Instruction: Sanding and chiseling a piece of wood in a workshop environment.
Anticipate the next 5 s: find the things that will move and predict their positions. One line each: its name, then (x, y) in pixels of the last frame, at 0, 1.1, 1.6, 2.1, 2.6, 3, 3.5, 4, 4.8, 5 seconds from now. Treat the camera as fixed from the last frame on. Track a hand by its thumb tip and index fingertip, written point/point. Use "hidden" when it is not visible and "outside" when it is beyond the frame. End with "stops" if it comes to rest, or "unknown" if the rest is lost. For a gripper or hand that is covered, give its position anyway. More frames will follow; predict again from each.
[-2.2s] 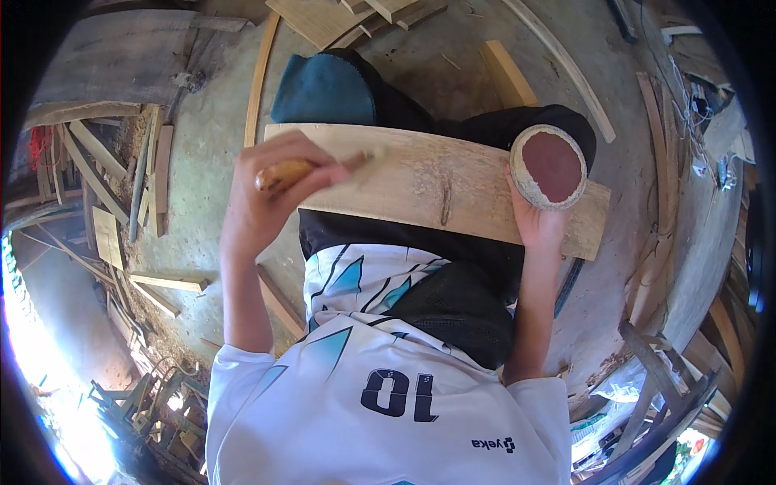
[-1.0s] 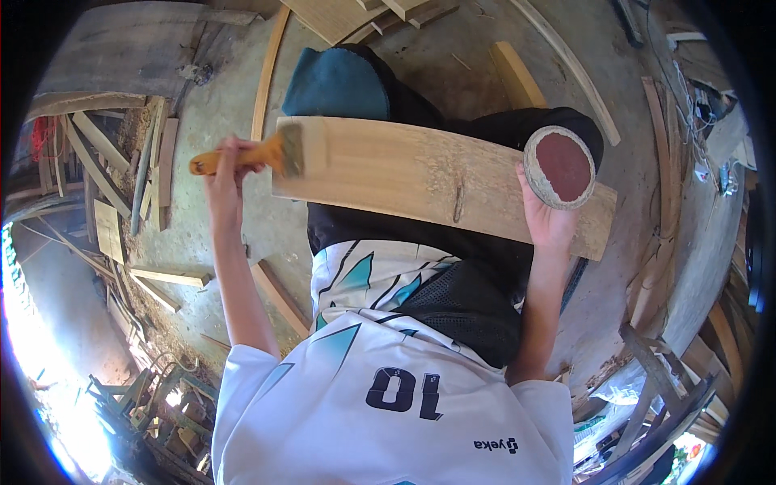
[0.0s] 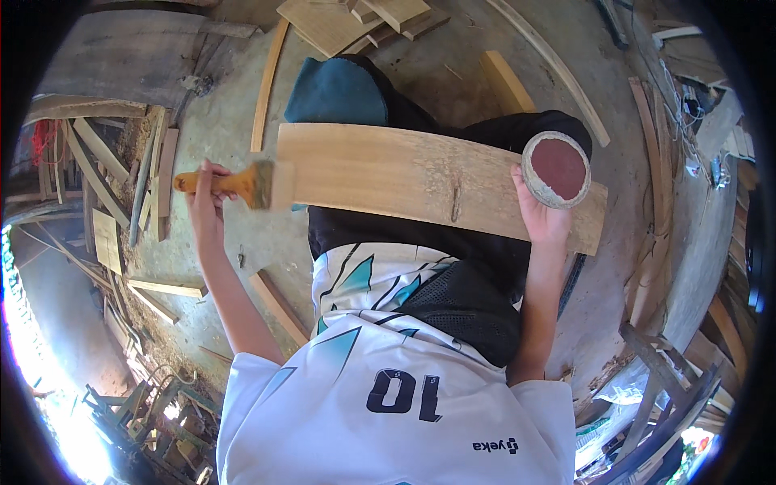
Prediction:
paintbrush with orange handle: (240, 183) (397, 130) (358, 157) (353, 162) stops
round sanding disc: (557, 170) (596, 256) (470, 200) (529, 148) (569, 198) (471, 189) (533, 151) (573, 188) (558, 159) (497, 149)
left hand: (208, 163)/(225, 171) (382, 109)/(390, 125) (314, 122)/(331, 143) (302, 136)/(323, 149) stops
right hand: (569, 176)/(554, 152) (596, 261)/(601, 240) (466, 186)/(482, 192) (524, 132)/(537, 143) (563, 186)/(573, 196) (476, 172)/(490, 178) (538, 137)/(549, 143) (577, 173)/(583, 182) (564, 145)/(572, 153) (509, 133)/(520, 139)

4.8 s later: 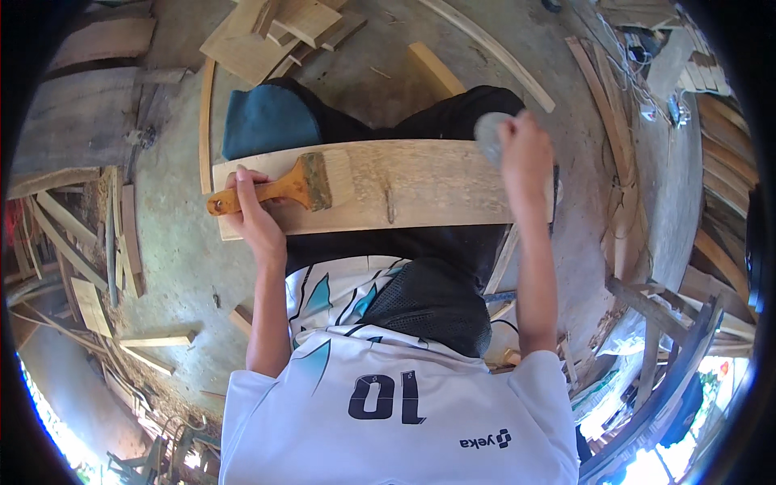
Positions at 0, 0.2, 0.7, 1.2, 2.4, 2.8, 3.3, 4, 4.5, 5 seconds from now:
round sanding disc: (498, 138) (432, 143) (529, 157) (536, 196) (554, 208) (560, 172) (555, 220) (540, 191) (418, 190) (500, 216)
right hand: (503, 123)/(512, 129) (441, 125)/(454, 128) (534, 146)/(541, 159) (541, 181)/(548, 196) (565, 197)/(565, 211) (567, 158)/(565, 170) (566, 205)/(567, 219) (547, 177)/(552, 191) (414, 173)/(432, 182) (499, 199)/(511, 210)

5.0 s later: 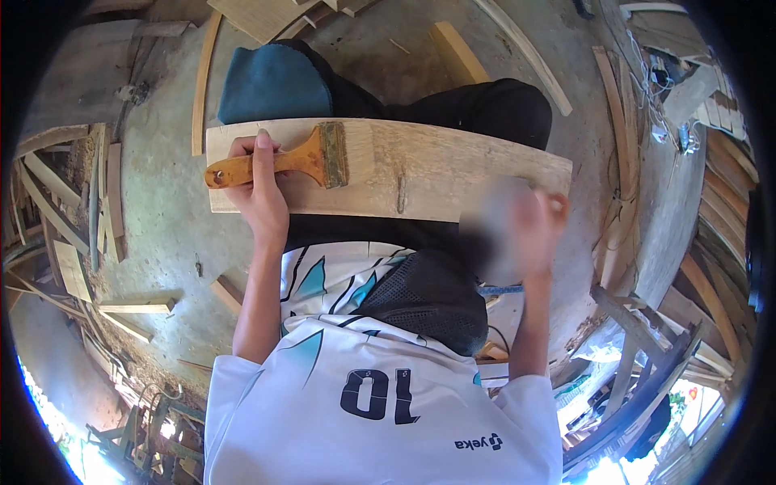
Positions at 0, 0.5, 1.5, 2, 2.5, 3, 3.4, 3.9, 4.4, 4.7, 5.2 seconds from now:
paintbrush with orange handle: (299, 159) (302, 157) (387, 155) (428, 138) (494, 198) (526, 144) (556, 193) (453, 153) (252, 144) stops
round sanding disc: (509, 216) (426, 191) (543, 204) (572, 221) (567, 232) (559, 235) (556, 227) (562, 217) (534, 196) (482, 162) (521, 150)
wide wooden plank with a knot: (394, 169) (394, 168) (441, 180) (447, 177) (447, 177) (447, 177) (447, 177) (447, 177) (403, 172) (403, 171) (397, 169)
left hand: (259, 137)/(272, 150) (287, 137)/(279, 138) (396, 148)/(402, 145) (449, 150)/(452, 152) (515, 190)/(503, 192) (550, 155)/(539, 159) (570, 197)/(553, 197) (475, 155)/(467, 159) (239, 126)/(248, 126) (249, 119)/(258, 123) (251, 119)/(258, 124)
right hand: (510, 198)/(521, 211) (428, 174)/(445, 184) (519, 208)/(557, 181) (563, 220)/(585, 207) (586, 241)/(577, 220) (586, 245)/(568, 217) (574, 235)/(562, 216) (549, 211)/(581, 200) (506, 205)/(529, 172) (460, 174)/(477, 134) (497, 154)/(515, 117)

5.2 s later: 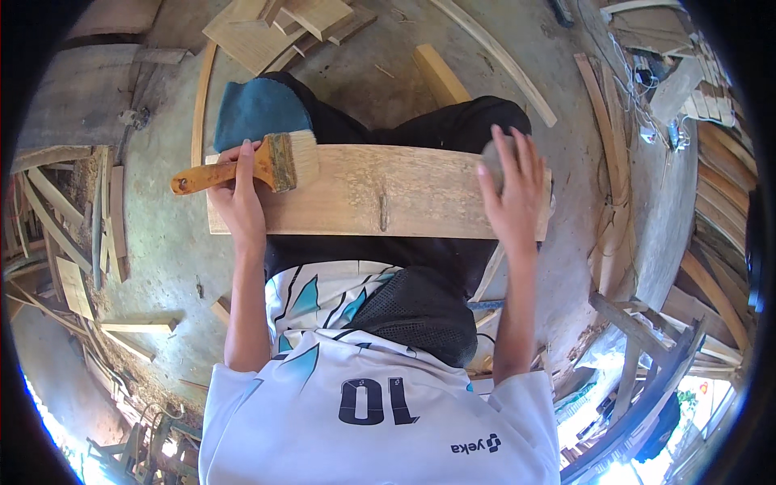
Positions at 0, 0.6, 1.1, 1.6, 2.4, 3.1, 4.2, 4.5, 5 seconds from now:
paintbrush with orange handle: (251, 167) (257, 166) (255, 168) (258, 169) (542, 144) (533, 135) (534, 140) (531, 156) (530, 155)
round sanding disc: (503, 165) (515, 183) (437, 221) (378, 224) (403, 222) (358, 186) (346, 178) (299, 187) (303, 167)
left hand: (246, 146)/(253, 150) (250, 144)/(259, 149) (249, 145)/(257, 149) (249, 147)/(257, 151) (448, 246)/(451, 181) (390, 194)/(392, 143) (374, 178)/(373, 125) (330, 184)/(319, 132) (335, 160)/(317, 112)
right hand: (480, 171)/(495, 134) (494, 190)/(507, 153) (422, 245)/(415, 197) (371, 249)/(353, 199) (522, 153)/(526, 143) (507, 146)/(512, 144) (512, 145)/(521, 139) (508, 150)/(522, 144) (506, 147)/(518, 141)

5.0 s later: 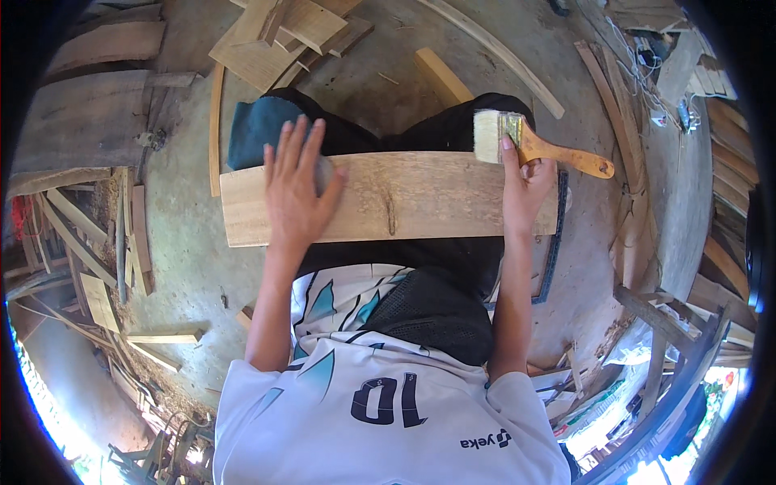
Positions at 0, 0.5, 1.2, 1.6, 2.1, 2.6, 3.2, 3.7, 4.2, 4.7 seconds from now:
paintbrush with orange handle: (533, 147) (535, 144) (530, 143) (532, 143) (578, 202) (294, 189) (609, 216) (510, 238) stops
round sanding disc: (308, 177) (295, 187) (243, 189) (326, 180) (212, 234) (281, 273) (262, 275) stops
chisel with dark wooden handle: hidden hidden hidden hidden hidden (292, 235) (259, 248) (227, 261) (154, 319) (398, 234)
left hand: (341, 169)/(320, 124) (333, 178)/(307, 132) (275, 177)/(245, 144) (375, 179)/(352, 130) (234, 217)/(218, 204) (291, 261)/(284, 258) (286, 239)/(279, 237) (223, 255)/(220, 255) (150, 357)/(139, 326) (288, 318)/(350, 237)
right hand: (507, 140)/(520, 133) (510, 139)/(524, 132) (514, 140)/(528, 132) (515, 139)/(528, 126) (560, 190)/(571, 198) (303, 206)/(315, 193) (605, 201)/(607, 193) (479, 240)/(476, 241) (562, 213)/(560, 212) (391, 253)/(413, 211)

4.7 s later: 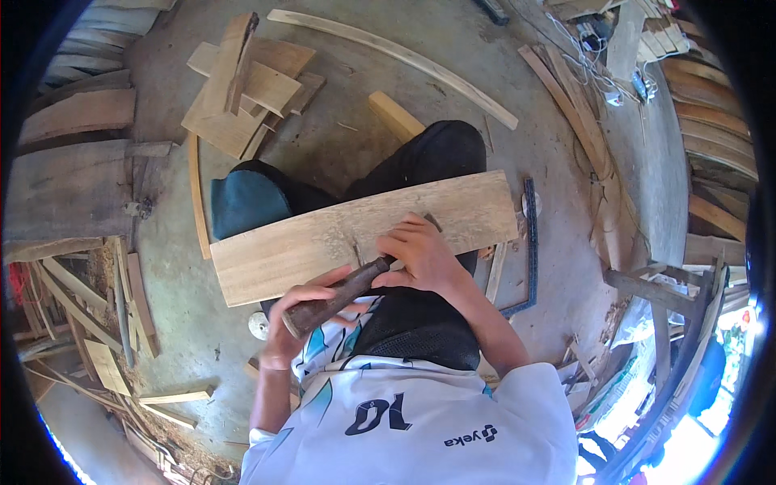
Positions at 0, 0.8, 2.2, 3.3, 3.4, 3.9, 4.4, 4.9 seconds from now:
chisel with dark wooden handle: (367, 275) (350, 261) (354, 257) (344, 251) (356, 264) (364, 262) (362, 261) (386, 253)
left hand: (288, 358)/(330, 284) (318, 298)/(346, 259) (315, 293)/(344, 254) (313, 307)/(314, 261) (321, 317)/(326, 266) (323, 298)/(345, 261) (317, 298)/(338, 258) (346, 289)/(367, 250)
right hand: (370, 291)/(383, 250) (482, 150)/(485, 156) (482, 146)/(483, 156) (478, 148)/(482, 154) stops

